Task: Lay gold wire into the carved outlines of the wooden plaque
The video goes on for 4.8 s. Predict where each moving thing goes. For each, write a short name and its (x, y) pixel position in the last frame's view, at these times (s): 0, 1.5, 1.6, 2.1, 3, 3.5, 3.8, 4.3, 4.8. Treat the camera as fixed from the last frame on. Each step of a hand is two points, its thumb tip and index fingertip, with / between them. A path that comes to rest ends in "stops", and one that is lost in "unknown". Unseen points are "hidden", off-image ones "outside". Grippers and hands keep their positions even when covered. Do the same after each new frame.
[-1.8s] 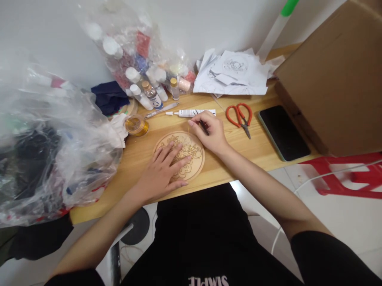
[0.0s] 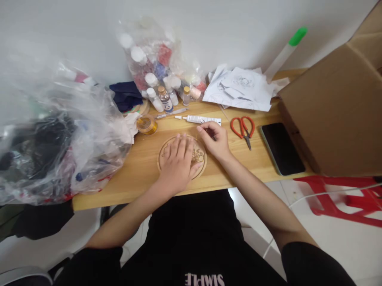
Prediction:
black tweezers: (209, 133) (211, 132) (212, 132) (213, 133) (205, 133) (207, 137) (207, 140) (207, 139) (203, 136)
thin gold wire strand: hidden (199, 134) (200, 135) (201, 135) (192, 134) (194, 139) (194, 140) (193, 139) (190, 137)
left hand: (198, 163)/(192, 141) (194, 159)/(180, 141) (193, 158)/(180, 141) (156, 158)/(161, 149) (191, 140)/(195, 144) (191, 143)/(197, 145) (188, 143)/(192, 145) (187, 144)/(188, 141) (182, 152)/(186, 143)
right hand: (199, 128)/(199, 132) (200, 129)/(201, 132) (200, 129)/(201, 132) (202, 131)/(201, 134) (198, 135)/(191, 134) (199, 138)/(193, 139) (199, 140)/(194, 142) (198, 139)/(196, 143) (195, 139)/(194, 142)

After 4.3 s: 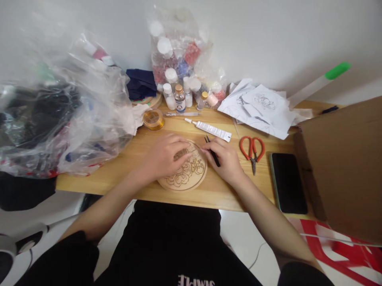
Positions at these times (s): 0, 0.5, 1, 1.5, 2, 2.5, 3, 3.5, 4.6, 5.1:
black tweezers: (213, 152) (209, 148) (208, 149) (210, 149) (207, 157) (206, 158) stops
thin gold wire strand: (198, 148) (193, 143) (192, 147) (192, 146) (190, 155) stops
left hand: (191, 152)/(192, 149) (183, 158)/(189, 149) (182, 156)/(187, 144) (183, 160)/(187, 145) (180, 162)/(186, 159) (181, 165)/(185, 166) stops
right hand: (203, 150)/(199, 153) (200, 148)/(198, 151) (200, 151)/(197, 153) (199, 152)/(198, 152) (198, 159)/(196, 161) stops

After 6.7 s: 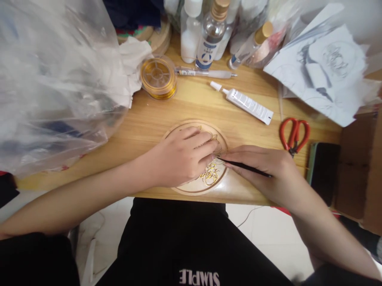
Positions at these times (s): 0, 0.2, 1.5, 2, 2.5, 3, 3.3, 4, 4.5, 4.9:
round carved wooden plaque: (195, 157) (195, 157) (194, 159) (192, 161) (192, 163) (196, 166) (196, 164) (210, 170) (213, 164) (213, 161)
black tweezers: (245, 166) (245, 163) (235, 178) (288, 283) (236, 193) (234, 190) (234, 191) (268, 162) (260, 140) (258, 141)
thin gold wire strand: hidden hidden hidden (223, 242) (221, 206) hidden hidden hidden (231, 134) (230, 137)
left hand: (211, 166)/(211, 158) (212, 168)/(214, 158) (208, 168)/(209, 161) (207, 170)/(208, 162) (206, 167)/(211, 162) (207, 164)/(214, 164) (203, 145)/(216, 141) (195, 158)/(193, 140) (206, 158)/(214, 139) (204, 170)/(213, 142)
right hand: (228, 168)/(215, 162) (227, 165)/(216, 162) (223, 169)/(217, 167) (279, 250)/(268, 213) (227, 184)/(227, 182) (228, 179)/(225, 176) (229, 179)/(224, 174) (251, 153)/(244, 151) (241, 135)/(236, 138) (241, 136)/(235, 141)

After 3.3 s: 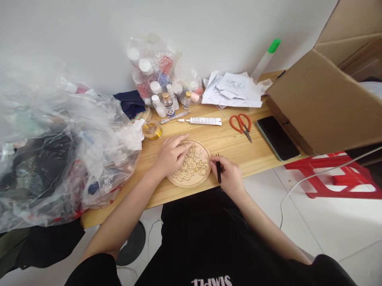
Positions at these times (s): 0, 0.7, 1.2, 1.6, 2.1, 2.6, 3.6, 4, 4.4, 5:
round carved wooden plaque: (188, 164) (198, 164) (196, 157) (196, 156) (196, 158) (197, 157) (196, 157) (197, 158) (196, 158) (194, 160)
black tweezers: (218, 169) (223, 142) (213, 134) (213, 135) (214, 136) (214, 135) (215, 137) (215, 137) (214, 137) (217, 130)
left hand: (186, 150)/(194, 146) (185, 159)/(181, 152) (190, 156)/(191, 145) (192, 163)/(193, 147) (193, 166)/(195, 150) (193, 165)/(194, 150) (193, 166)/(194, 149) (193, 166)/(195, 150) (193, 165)/(195, 150) (193, 163)/(194, 150)
right hand: (210, 163)/(208, 163) (212, 142)/(210, 144) (203, 136)/(202, 139) (203, 137)/(203, 140) (204, 138)/(205, 142) (204, 138)/(205, 141) (206, 140)/(206, 142) (206, 140)/(206, 142) (205, 140)/(206, 141) (209, 138)/(202, 137)

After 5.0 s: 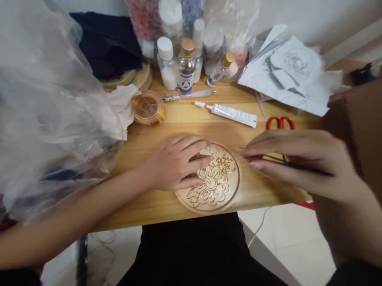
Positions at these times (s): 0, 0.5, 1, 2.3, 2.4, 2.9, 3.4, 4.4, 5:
black tweezers: (291, 164) (240, 159) (237, 154) (236, 152) (236, 151) (236, 158) (234, 156) (238, 155) (238, 160)
right hand: (256, 167)/(246, 163) (224, 165)/(219, 160) (220, 161)/(216, 159) (214, 157)/(216, 158) (214, 155)/(216, 159) (215, 161)/(216, 160) (219, 163)/(212, 159) (217, 161)/(218, 159) (218, 160)/(218, 161)

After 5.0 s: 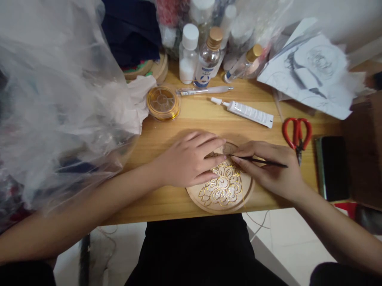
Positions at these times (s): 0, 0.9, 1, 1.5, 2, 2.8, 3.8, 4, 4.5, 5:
black tweezers: (258, 160) (264, 160) (264, 160) (261, 165) (261, 167) (263, 166) (262, 166) (261, 166) (267, 162) (276, 146)
thin gold wire strand: hidden (250, 191) (250, 190) (250, 191) (248, 192) (247, 194) (251, 191) (254, 170) (260, 124) (246, 138)
right hand: (235, 160)/(234, 161) (241, 160)/(240, 158) (241, 161)/(240, 158) (240, 162)/(239, 160) (239, 163)/(239, 162) (241, 163)/(241, 157) (239, 163)/(239, 158) (240, 164)/(239, 158) (245, 159)/(245, 156) (263, 136)/(256, 131)

